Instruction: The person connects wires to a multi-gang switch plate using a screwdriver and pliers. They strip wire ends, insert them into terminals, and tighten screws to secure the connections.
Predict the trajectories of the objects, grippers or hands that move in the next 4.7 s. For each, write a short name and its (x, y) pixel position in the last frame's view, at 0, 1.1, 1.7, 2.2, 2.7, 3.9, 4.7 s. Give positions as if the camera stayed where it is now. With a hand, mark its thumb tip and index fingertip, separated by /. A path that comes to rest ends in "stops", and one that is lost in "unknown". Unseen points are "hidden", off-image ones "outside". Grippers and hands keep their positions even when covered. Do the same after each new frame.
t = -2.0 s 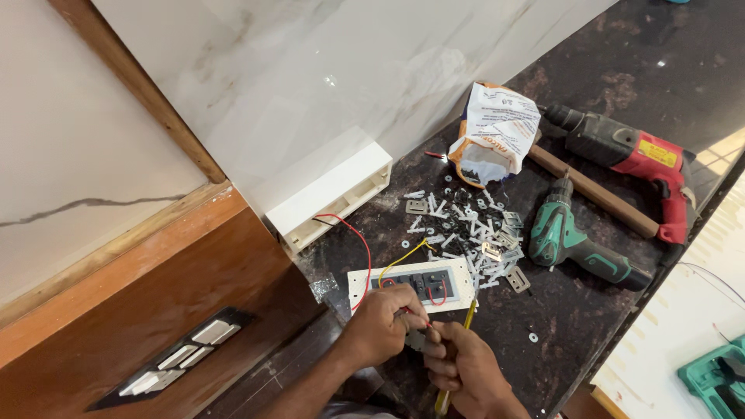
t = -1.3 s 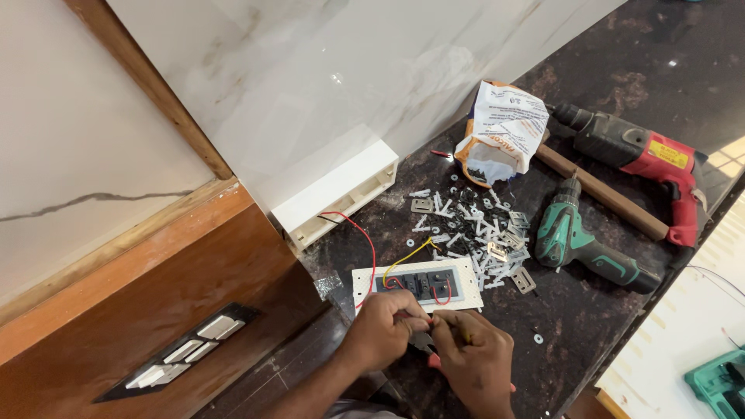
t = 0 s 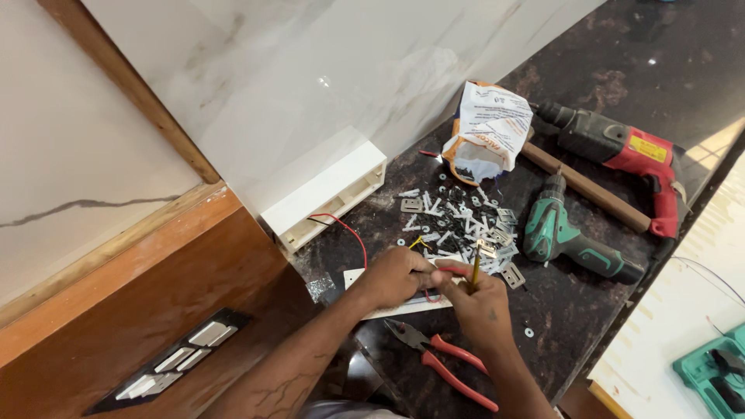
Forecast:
yellow screwdriver: (475, 274) (457, 276) (497, 284) (479, 275) (466, 278) (455, 272) (485, 284)
left hand: (435, 282)/(428, 282) (411, 298)/(410, 246) (422, 301)/(414, 269) (449, 255)/(458, 249) (419, 256)/(427, 251) (416, 293)/(427, 258) (430, 253)/(445, 251)
right hand: (437, 277)/(437, 271) (433, 273)/(437, 267) (485, 284)/(487, 258) (463, 295)/(471, 280) (452, 283)/(461, 286) (440, 270)/(441, 270) (478, 292)/(479, 279)

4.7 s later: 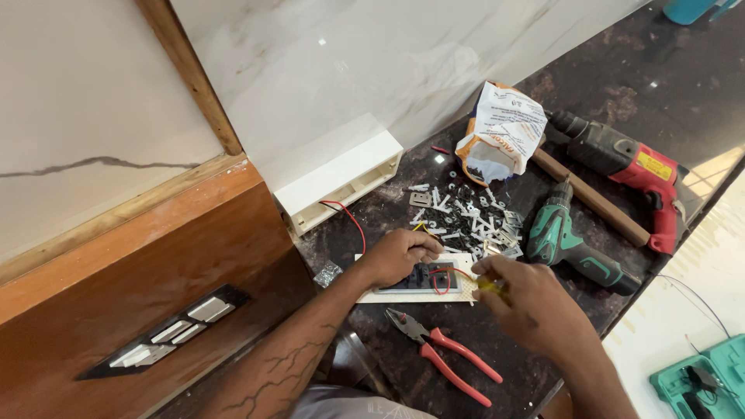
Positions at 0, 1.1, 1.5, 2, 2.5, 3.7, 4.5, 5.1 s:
yellow screwdriver: (484, 284) (417, 257) hidden hidden hidden hidden hidden hidden
left hand: (431, 250)/(445, 249) (423, 274)/(434, 261) (422, 274)/(437, 262) (422, 273)/(440, 259) (422, 272)/(441, 256) (422, 284)/(443, 269) (432, 297)/(431, 274) (438, 298)/(452, 244)
right hand: (478, 291)/(478, 279) (437, 260)/(438, 249) (433, 254)/(439, 242) (435, 254)/(445, 246) (439, 246)/(447, 242) (446, 261)/(449, 250) (442, 276)/(447, 277) (467, 290)/(477, 290)

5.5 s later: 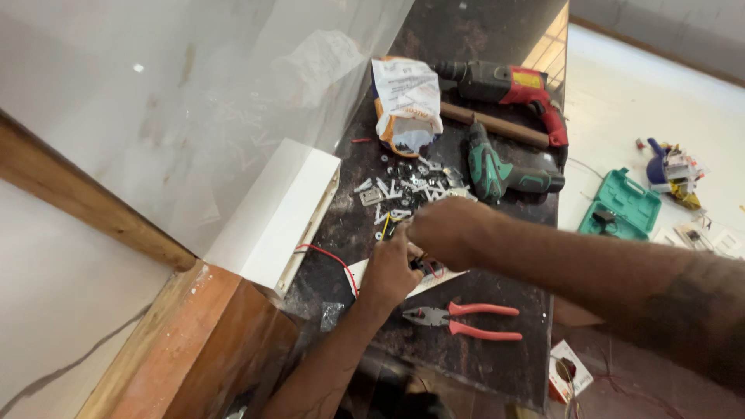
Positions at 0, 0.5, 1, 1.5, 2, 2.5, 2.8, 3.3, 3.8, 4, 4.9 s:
yellow screwdriver: hidden hidden hidden hidden hidden (437, 233) (444, 251) (455, 247) (492, 250) stops
red-handled pliers: (456, 319) (456, 319) (456, 319) (456, 319) (456, 319) (456, 319) (456, 319) (456, 319) (456, 319) (456, 319) (418, 322)
short red wire: (432, 263) (432, 263) (432, 263) (432, 263) (432, 263) (432, 263) (432, 263) (432, 263) hidden hidden (435, 243)
left hand: (421, 271)/(411, 220) (421, 277)/(408, 233) (419, 277)/(409, 222) (418, 272)/(409, 223) (416, 273)/(408, 223) (399, 282)/(398, 248) (389, 281)/(387, 249) (370, 280)/(367, 249) (367, 276)/(369, 247) (369, 275)/(381, 247) (408, 234)/(403, 228)
right hand: (435, 260)/(428, 246) (414, 255)/(430, 243) (459, 261)/(464, 263) (431, 255)/(442, 255) (438, 254)/(441, 253) (431, 244)/(438, 235) (454, 259)/(447, 253) (444, 268)/(450, 250) (394, 260)/(388, 257) (403, 245)/(397, 238) (449, 352)/(432, 301)

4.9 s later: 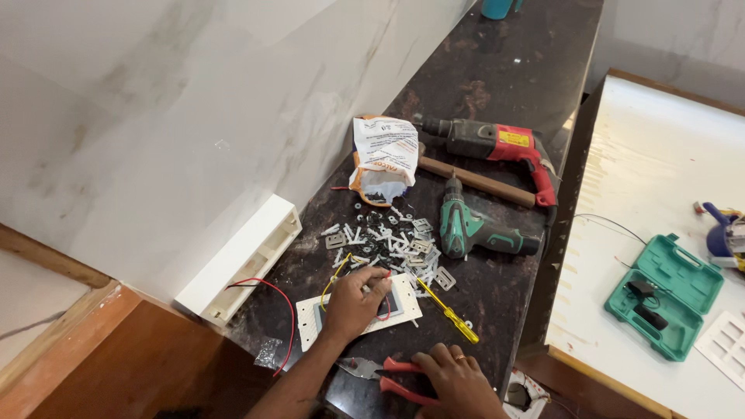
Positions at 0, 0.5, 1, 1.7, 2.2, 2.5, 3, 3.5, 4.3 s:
red-handled pliers: (388, 375) (444, 363) (430, 312) (418, 311) (409, 305) (405, 311) stops
short red wire: (385, 293) (390, 279) (397, 285) (385, 296) (384, 301) stops
left hand: (388, 281)/(386, 274) (394, 279)/(399, 287) (401, 289)/(401, 297) (401, 306)/(384, 305) (402, 300)/(371, 308) (394, 303)/(367, 310) (389, 298)/(368, 309) (389, 300)/(365, 307) (388, 297)/(369, 303)
right hand: (426, 415)/(415, 354) (452, 387)/(440, 366) (426, 336)/(430, 332) (424, 335)/(437, 336) (416, 329)/(422, 336) (403, 342)/(404, 348) (397, 342)/(400, 352) (396, 338)/(399, 347) (395, 336)/(398, 349)

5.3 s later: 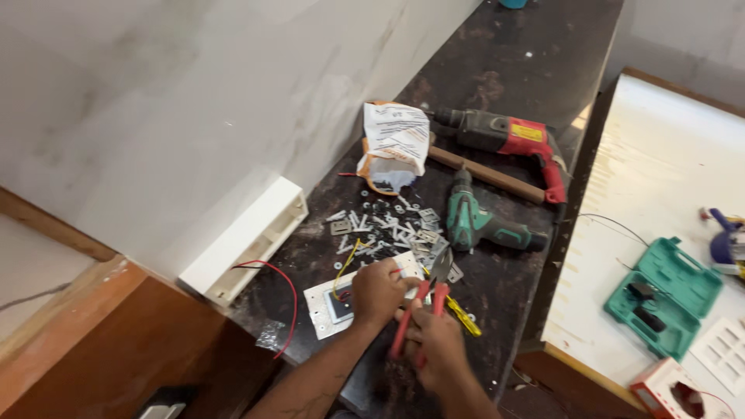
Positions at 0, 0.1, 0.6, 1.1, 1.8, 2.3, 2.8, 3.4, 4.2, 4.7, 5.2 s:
red-handled pliers: (430, 296) (434, 296) (443, 333) (421, 345) (409, 345) stops
yellow wire: (346, 263) (346, 263) (346, 263) (346, 263) (346, 263) (346, 263) (339, 275) (353, 245) (357, 241) (369, 243) (379, 244)
thin black wire: hidden hidden hidden hidden (271, 257) (267, 274) (268, 276) hidden hidden (365, 247) (359, 247)
long red wire: (292, 286) (292, 286) (292, 286) (292, 286) (304, 272) (272, 270) (299, 316) (277, 290) stops
left hand: (420, 281)/(394, 284) (418, 285)/(393, 287) (412, 272)/(408, 275) (388, 264)/(386, 259) (286, 255)/(294, 258) (290, 261)/(296, 266) (296, 270)/(303, 277) (369, 255)/(369, 249) (372, 254)/(378, 253) (376, 248)/(372, 263) (368, 255)/(374, 261)
right hand: (417, 302)/(413, 308) (425, 307)/(420, 309) (456, 360)/(449, 339) (433, 382)/(439, 324) (370, 374)/(368, 336) (337, 315)/(342, 299) (349, 223)/(342, 230) (364, 284)/(361, 277) (442, 293)/(435, 284) (421, 269)/(425, 255) (399, 256)/(401, 254)

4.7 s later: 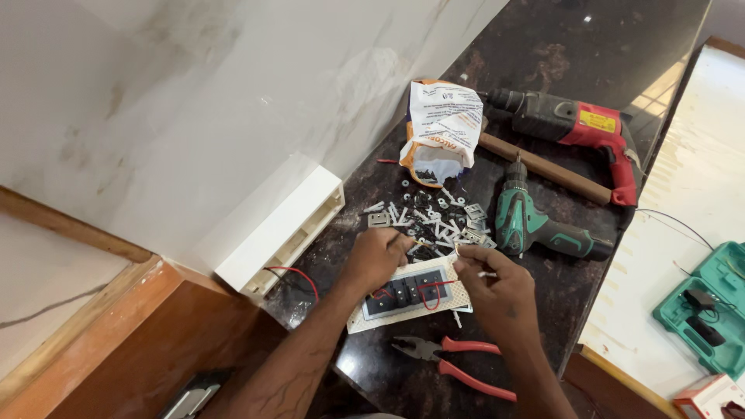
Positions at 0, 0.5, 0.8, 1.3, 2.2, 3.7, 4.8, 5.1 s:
yellow wire: (410, 243) (421, 244) (425, 245) (431, 263) (419, 287) (410, 294) (401, 296) (393, 296)
thin black wire: (399, 236) (393, 237) (408, 233) (417, 242) (420, 261) (403, 268) (401, 272) (401, 274)
left hand: (411, 238)/(406, 254) (403, 246)/(408, 253) (423, 238)/(424, 240) (430, 251)/(428, 246) (420, 261)/(415, 260) (413, 271)/(414, 272) (407, 272)/(407, 276) (407, 276)/(408, 281)
right hand: (460, 265)/(464, 251) (436, 250)/(437, 247) (433, 241)/(433, 230) (448, 250)/(439, 241) (441, 277)/(439, 265) (426, 289)/(432, 276) (425, 298)/(433, 289) (422, 300)/(427, 297)

